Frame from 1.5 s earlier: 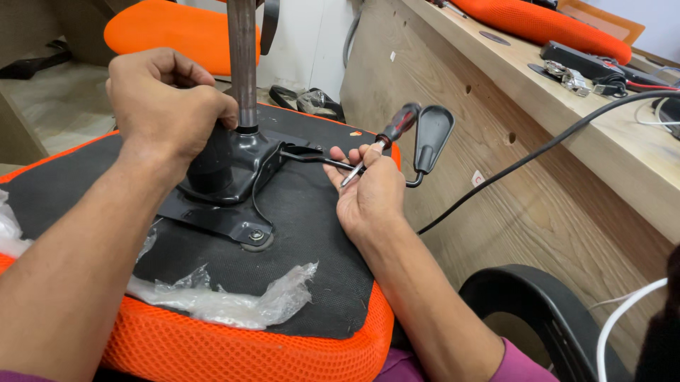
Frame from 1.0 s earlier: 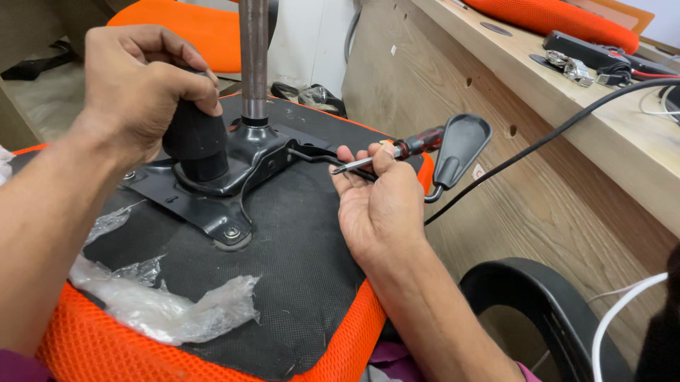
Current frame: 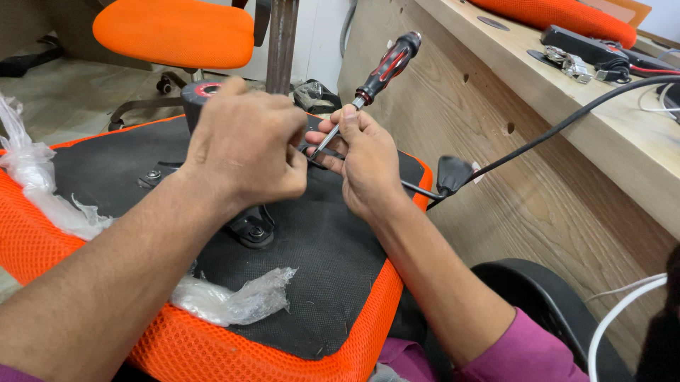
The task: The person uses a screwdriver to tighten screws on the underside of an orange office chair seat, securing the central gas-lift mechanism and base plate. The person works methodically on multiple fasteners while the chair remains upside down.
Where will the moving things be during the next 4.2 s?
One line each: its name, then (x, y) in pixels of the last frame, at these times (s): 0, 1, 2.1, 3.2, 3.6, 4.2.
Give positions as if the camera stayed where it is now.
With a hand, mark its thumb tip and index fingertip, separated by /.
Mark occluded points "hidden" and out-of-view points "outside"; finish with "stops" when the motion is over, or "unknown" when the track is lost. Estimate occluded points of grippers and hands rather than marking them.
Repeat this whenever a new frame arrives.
red and black screwdriver: (374, 84) (362, 100) (264, 72) (264, 101) (287, 80) (279, 71)
left hand: (293, 142)/(290, 135) (286, 251)/(284, 230) (255, 227)/(259, 222) (272, 231)/(250, 227) (285, 227)/(262, 225) (268, 184)/(283, 140)
right hand: (351, 105)/(331, 118) (316, 131)/(308, 140) (244, 122)/(245, 130) (250, 179)/(264, 179) (271, 26)/(267, 86) (249, 34)/(283, 110)

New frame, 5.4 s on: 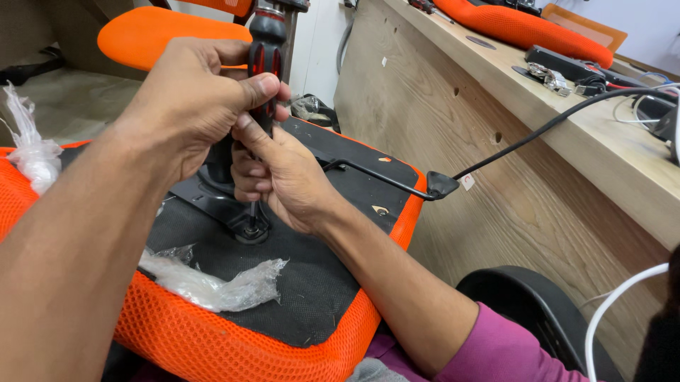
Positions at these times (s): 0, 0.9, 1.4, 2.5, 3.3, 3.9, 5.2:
red and black screwdriver: (262, 101) (239, 103) (257, 41) (260, 43) (239, 50) (264, 90) (260, 103)
left hand: (276, 81)/(281, 73) (300, 44)/(250, 77) (306, 65)/(270, 84) (286, 63)/(282, 93) (272, 64)/(261, 94) (269, 140)/(284, 144) (276, 195)/(269, 182)
right hand: (247, 113)/(250, 148) (215, 150)/(259, 167) (226, 171)/(237, 172) (246, 152)/(232, 143) (241, 170)/(231, 151) (261, 119)/(253, 112) (262, 117)/(249, 102)

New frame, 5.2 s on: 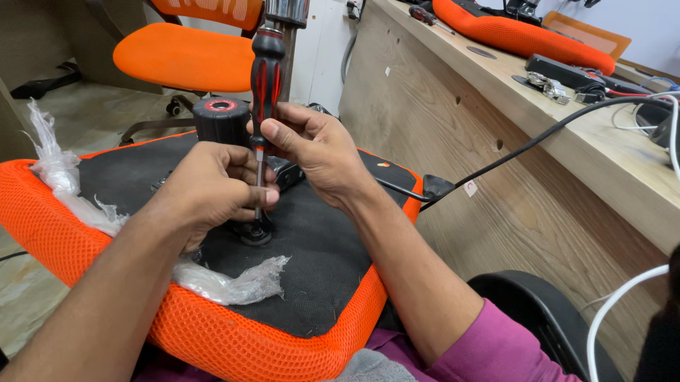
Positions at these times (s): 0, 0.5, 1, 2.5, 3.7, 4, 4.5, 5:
red and black screwdriver: (263, 111) (266, 109) (279, 113) (322, 118) (318, 118) (299, 119) (248, 117) (219, 118)
left hand: (277, 194)/(271, 182) (273, 214)/(267, 202) (272, 224)/(267, 209) (292, 213)/(294, 203) (290, 220)/(282, 205) (274, 217)/(272, 208) (234, 225)/(232, 215) (212, 236)/(213, 224)
right hand: (266, 123)/(254, 111) (251, 120)/(255, 102) (270, 130)/(266, 117) (303, 132)/(306, 119) (297, 134)/(299, 124) (279, 137)/(282, 119) (226, 139)/(226, 127) (197, 148)/(201, 117)

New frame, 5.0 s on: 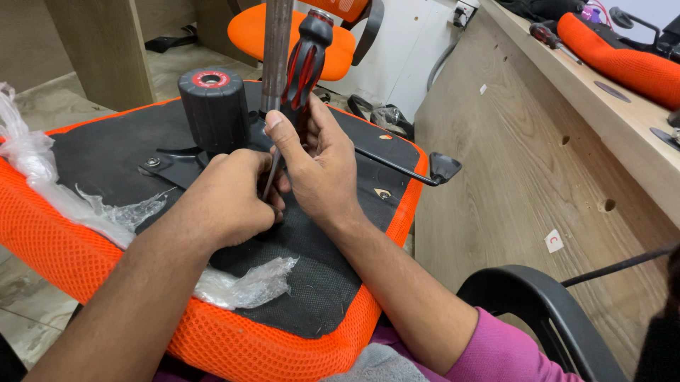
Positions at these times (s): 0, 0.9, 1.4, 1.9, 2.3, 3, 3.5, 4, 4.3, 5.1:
red and black screwdriver: (299, 91) (286, 94) (288, 98) (294, 98) (296, 100) (269, 104) (266, 101) (259, 106) stops
left hand: (274, 209)/(276, 198) (272, 215)/(267, 201) (263, 223)/(263, 203) (267, 220)/(268, 202) (265, 217)/(269, 201) (271, 230)/(262, 207) (266, 228)/(261, 211) (271, 234)/(258, 210) (267, 233)/(252, 214) (270, 225)/(255, 209)
right hand: (275, 120)/(281, 89) (268, 125)/(273, 94) (269, 124)/(265, 120) (275, 123)/(273, 129) (277, 123)/(274, 132) (259, 131)/(239, 125) (257, 126)/(243, 123) (260, 129)/(239, 105) (245, 127)/(235, 108) (246, 135)/(242, 104)

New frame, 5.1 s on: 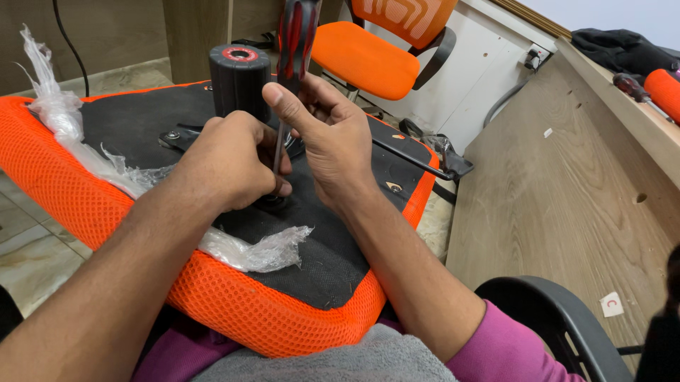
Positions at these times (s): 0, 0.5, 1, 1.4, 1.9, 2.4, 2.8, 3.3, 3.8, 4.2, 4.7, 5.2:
red and black screwdriver: (291, 70) (296, 69) (290, 75) (290, 69) (288, 76) (298, 74) (307, 77) (299, 71) (291, 74) (293, 73) stops
left hand: (286, 191)/(275, 175) (283, 170)/(282, 162) (288, 170)/(289, 158) (284, 170)/(282, 162) (285, 172)/(276, 161) (289, 173)/(279, 164) (296, 180)/(280, 162) (283, 164)/(285, 159) (284, 166)/(287, 159) (288, 168)/(288, 154) (284, 172)/(279, 151) (283, 173)/(276, 161)
right hand: (273, 97)/(277, 74) (294, 91)/(290, 70) (288, 99)/(287, 63) (272, 88)/(277, 75) (275, 103)/(280, 79) (292, 98)/(281, 85) (288, 94)/(300, 67) (287, 94)/(289, 69) (295, 95)/(284, 70) (295, 94)/(290, 65) (290, 94)/(298, 60) (287, 95)/(290, 69)

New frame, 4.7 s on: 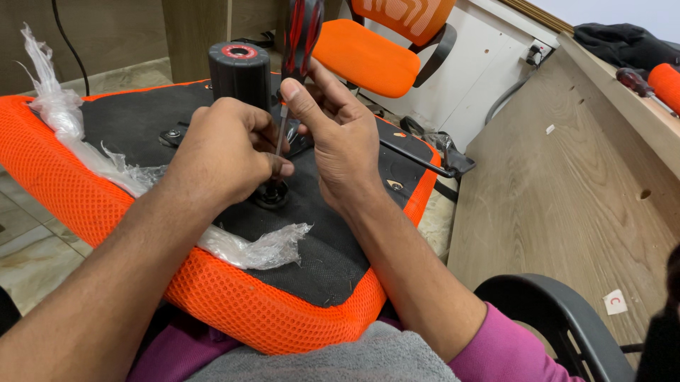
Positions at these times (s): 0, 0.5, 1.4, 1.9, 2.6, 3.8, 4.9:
left hand: (286, 171)/(281, 150) (285, 172)/(278, 159) (288, 181)/(272, 164) (288, 178)/(280, 160) (287, 170)/(284, 155) (281, 171)/(277, 164) (292, 176)/(283, 154)
right hand: (292, 93)/(299, 58) (288, 93)/(291, 68) (295, 93)/(291, 67) (289, 98)/(298, 70) (291, 93)/(291, 75) (285, 93)/(282, 67) (302, 88)/(286, 72)

